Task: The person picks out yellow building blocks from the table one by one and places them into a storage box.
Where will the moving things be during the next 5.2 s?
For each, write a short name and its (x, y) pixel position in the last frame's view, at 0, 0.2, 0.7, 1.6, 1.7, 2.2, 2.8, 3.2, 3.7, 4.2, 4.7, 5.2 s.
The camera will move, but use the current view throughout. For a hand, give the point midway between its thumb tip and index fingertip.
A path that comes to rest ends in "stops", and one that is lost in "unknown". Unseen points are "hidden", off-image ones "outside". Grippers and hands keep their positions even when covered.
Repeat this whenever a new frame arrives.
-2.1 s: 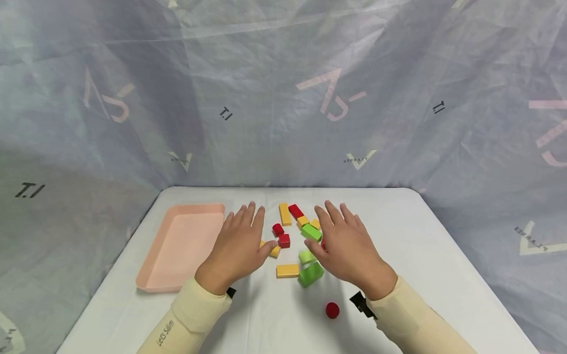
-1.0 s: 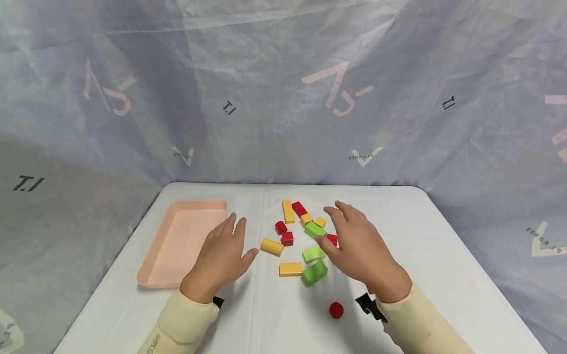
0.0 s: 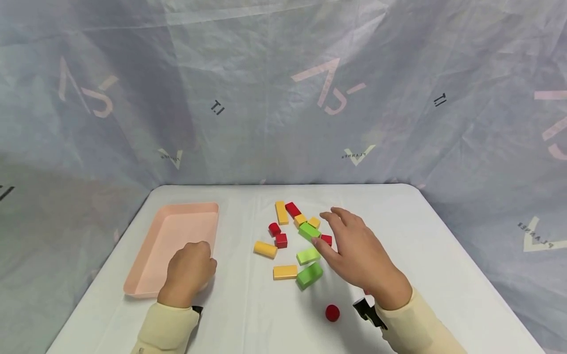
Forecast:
pink plastic tray: (173, 249) (175, 249) (187, 253) (209, 262) (210, 263) (213, 266) stops
left hand: (205, 264) (205, 265) (217, 273) (242, 291) (242, 293) (213, 270) (181, 269) (180, 274) (179, 279) (172, 286) stops
right hand: (319, 230) (320, 231) (320, 235) (319, 239) (319, 240) (320, 242) (316, 246) (311, 251) (303, 255) (293, 265) (286, 267) (287, 269)

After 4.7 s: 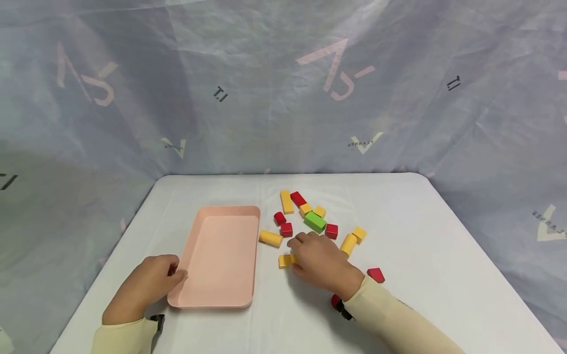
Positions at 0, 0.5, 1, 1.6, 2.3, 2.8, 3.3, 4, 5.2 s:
flat yellow rectangular block: (289, 261) (289, 261) (289, 261) (288, 262) (289, 263) (289, 263) (283, 259) (275, 258) (249, 258)
right hand: (292, 258) (293, 260) (292, 261) (290, 262) (292, 267) (291, 265) (286, 261) (279, 259) (257, 259)

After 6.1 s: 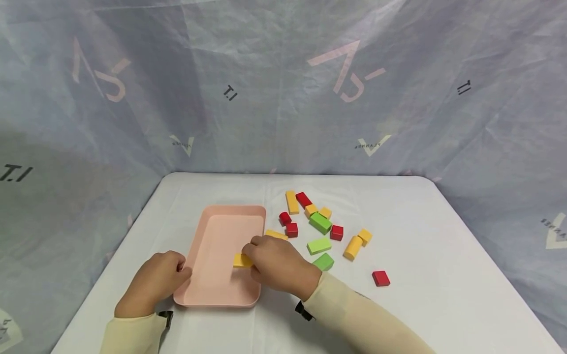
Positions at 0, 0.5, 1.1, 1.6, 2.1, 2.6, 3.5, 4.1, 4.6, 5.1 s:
flat yellow rectangular block: (245, 261) (240, 264) (239, 267) (239, 270) stops
right hand: (251, 264) (245, 266) (245, 269) (245, 271) (244, 273) (244, 274) (244, 270) (249, 269) (260, 262) (271, 259)

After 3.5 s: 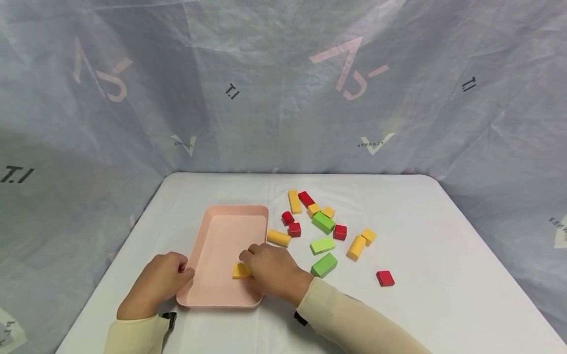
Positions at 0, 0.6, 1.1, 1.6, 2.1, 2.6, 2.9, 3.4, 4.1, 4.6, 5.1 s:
right hand: (247, 270) (252, 269) (263, 262) (274, 260) (283, 257) (294, 254) (296, 254) (304, 249) (314, 248) (322, 248) (327, 247)

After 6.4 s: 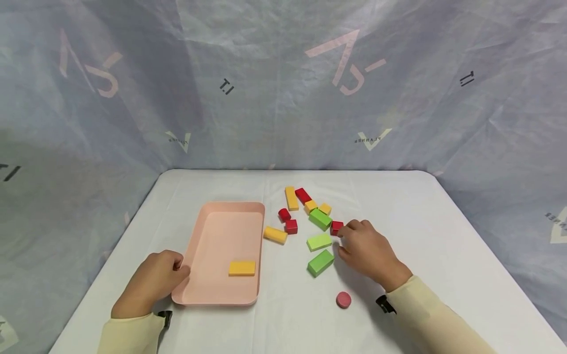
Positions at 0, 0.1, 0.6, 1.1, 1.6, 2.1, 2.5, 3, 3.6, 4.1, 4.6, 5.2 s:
yellow cylinder block: (355, 243) (355, 243) (355, 243) (351, 246) (350, 246) (350, 246) (350, 244) (350, 242) (349, 240) (344, 240) (339, 242) (325, 244)
right hand: (341, 242) (343, 242) (348, 243) (350, 245) (348, 245) (348, 245) (347, 245) (348, 242) (344, 243) (339, 243) (333, 245) (320, 247)

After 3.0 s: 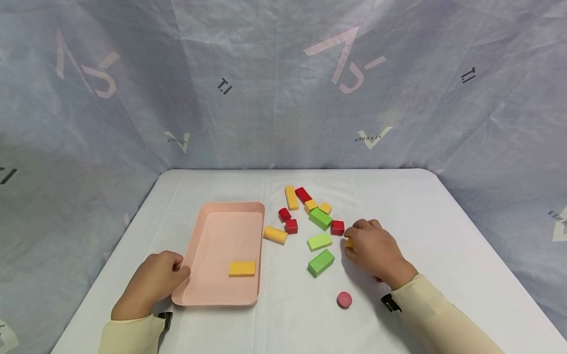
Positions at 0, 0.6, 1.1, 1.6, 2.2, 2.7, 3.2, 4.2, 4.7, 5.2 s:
yellow cylinder block: (351, 243) (349, 241) (345, 241) (339, 242) (326, 244) (318, 246) (311, 247) (297, 248) (294, 249) (289, 251)
right hand: (348, 242) (345, 242) (339, 243) (333, 245) (321, 247) (312, 248) (306, 251) (291, 251) (287, 254) (283, 255)

